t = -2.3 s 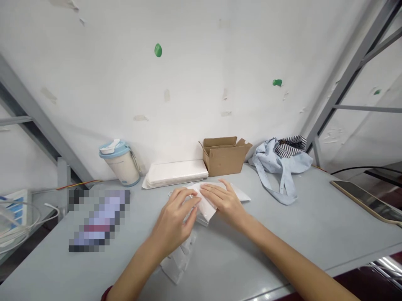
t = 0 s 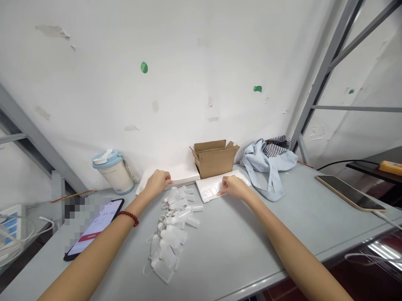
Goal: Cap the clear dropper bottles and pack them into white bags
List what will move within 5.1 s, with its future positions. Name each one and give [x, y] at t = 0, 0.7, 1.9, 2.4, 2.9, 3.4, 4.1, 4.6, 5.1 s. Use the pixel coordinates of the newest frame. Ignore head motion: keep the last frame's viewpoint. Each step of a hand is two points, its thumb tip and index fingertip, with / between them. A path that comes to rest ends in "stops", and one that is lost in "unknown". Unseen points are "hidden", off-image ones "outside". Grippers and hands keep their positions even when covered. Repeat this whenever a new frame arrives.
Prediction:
white padded bag: [172, 173] [168, 174] [200, 191] [203, 194] [205, 189] [211, 190] [210, 194] [212, 194] [219, 182]
clear dropper bottle: hidden hidden hidden hidden hidden hidden [157, 187] [175, 193] hidden
left hand: [172, 181]/[170, 180] [163, 175]/[165, 179] [175, 200]/[177, 194] [180, 202]/[176, 210] [165, 190]/[166, 199] [175, 200]/[181, 193] [159, 186]/[150, 185] [171, 191]/[166, 192] [180, 210]/[183, 208]
right hand: [219, 194]/[224, 188] [213, 191]/[213, 182] [200, 204]/[189, 188] [199, 206]/[189, 187] [207, 194]/[200, 183] [206, 190]/[203, 182] [203, 197]/[199, 188] [203, 197]/[197, 185] [212, 181]/[213, 174]

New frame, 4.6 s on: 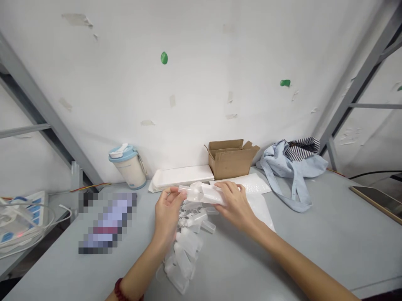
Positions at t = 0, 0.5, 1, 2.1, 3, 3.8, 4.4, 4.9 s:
white padded bag: [234, 199] [243, 186] [229, 195] [232, 199] [227, 201] [231, 190] [231, 192] [229, 194]
clear dropper bottle: hidden [188, 214] [188, 190] hidden hidden hidden hidden hidden
left hand: [187, 191]/[181, 191] [196, 212]/[199, 211] [186, 192]/[187, 189] [188, 195]/[194, 199] [193, 200]/[202, 204] [209, 230]/[216, 229] [231, 258]/[219, 234] [192, 204]/[193, 203]
right hand: [219, 200]/[214, 187] [230, 183]/[231, 176] [218, 199]/[216, 186] [219, 201]/[215, 189] [219, 204]/[212, 192] [221, 192]/[221, 182] [221, 193]/[220, 184] [219, 196]/[218, 186]

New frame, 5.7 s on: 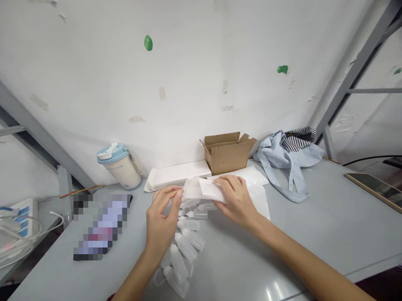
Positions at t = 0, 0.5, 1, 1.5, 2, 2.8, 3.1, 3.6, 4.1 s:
white padded bag: [226, 193] [226, 202] [221, 207] [218, 216] [213, 198] [215, 206] [213, 205] [217, 200] [215, 199]
left hand: [182, 193]/[187, 191] [189, 197]/[198, 196] [193, 207]/[195, 199] [195, 219]/[187, 220] [186, 193]/[191, 195] [199, 212]/[201, 202] [198, 211]/[197, 210] [190, 196]/[190, 211] [189, 199]/[188, 211]
right hand: [219, 195]/[213, 183] [215, 202]/[208, 193] [215, 214]/[205, 202] [207, 232]/[192, 214] [219, 206]/[198, 190] [213, 211]/[192, 202] [210, 209]/[192, 202] [212, 200]/[201, 194] [216, 196]/[204, 192]

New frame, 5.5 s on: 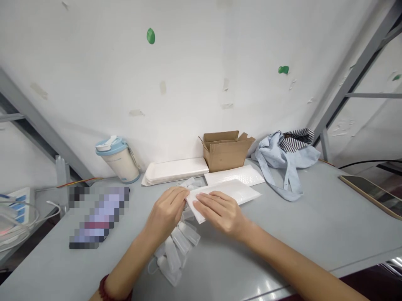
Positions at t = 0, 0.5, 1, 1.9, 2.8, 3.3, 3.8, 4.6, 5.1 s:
white padded bag: [222, 197] [224, 182] [234, 176] [237, 178] [231, 179] [232, 179] [232, 178] [233, 177] [222, 178]
white padded bag: [175, 170] [175, 170] [175, 170] [175, 170] [175, 170] [175, 170] [175, 170] [177, 168] [180, 177]
left hand: [182, 199]/[192, 196] [190, 193]/[189, 200] [218, 183]/[214, 189] [219, 231]/[222, 244] unknown
right hand: [202, 206]/[194, 206] [213, 179]/[219, 167] [216, 189]/[220, 172] [234, 188]/[226, 175] [230, 184]/[220, 176] [225, 188]/[217, 177] [224, 192]/[218, 176] [214, 197]/[214, 181] [217, 184]/[211, 170]

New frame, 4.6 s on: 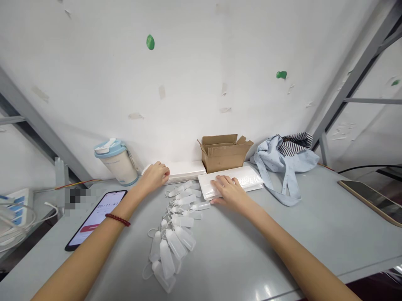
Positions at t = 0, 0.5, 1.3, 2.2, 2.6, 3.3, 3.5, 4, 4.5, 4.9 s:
white padded bag: [231, 181] [221, 182] stops
white padded bag: [176, 170] [178, 179] [209, 202] [208, 206] [207, 210] [211, 209] [217, 194] [219, 203] [219, 203] [219, 206]
clear dropper bottle: hidden hidden hidden hidden hidden hidden hidden [183, 245] [185, 237] [183, 205]
left hand: [167, 173]/[168, 177] [175, 196]/[180, 198] [183, 205]/[183, 207] [182, 209]/[174, 216] [184, 214]/[177, 220] [182, 211]/[170, 222] [175, 209]/[173, 221] [175, 242]/[180, 241] [171, 232]/[174, 234] [176, 208]/[177, 211]
right hand: [212, 200]/[212, 184] [215, 187]/[209, 173] [209, 217]/[191, 188] [202, 224]/[182, 205] [202, 224]/[188, 194] [205, 217]/[190, 194] [211, 202]/[202, 186] [209, 210]/[201, 197] [208, 211]/[201, 194] [207, 215]/[198, 197]

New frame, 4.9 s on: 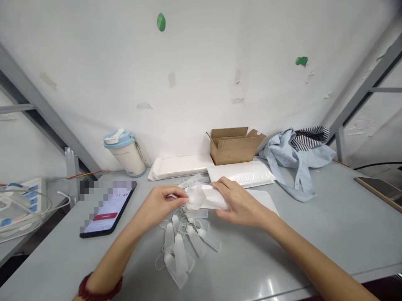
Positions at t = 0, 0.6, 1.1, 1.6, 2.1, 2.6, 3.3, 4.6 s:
white padded bag: [232, 200] [235, 184] [232, 192] [230, 196] [230, 203] [228, 203] [228, 202] [241, 211]
clear dropper bottle: [180, 253] [180, 253] [191, 188] [189, 200] hidden hidden hidden hidden
left hand: [189, 200]/[190, 203] [170, 265]/[189, 239] [187, 205]/[188, 203] [182, 205]/[186, 214] [190, 199]/[189, 201] [192, 201]/[196, 204] [196, 204]/[204, 203] [191, 206]/[195, 204]
right hand: [219, 209]/[210, 190] [222, 188]/[219, 171] [218, 198]/[213, 179] [219, 204]/[210, 185] [218, 208]/[205, 191] [218, 210]/[204, 193] [217, 209]/[203, 190] [245, 214]/[243, 176]

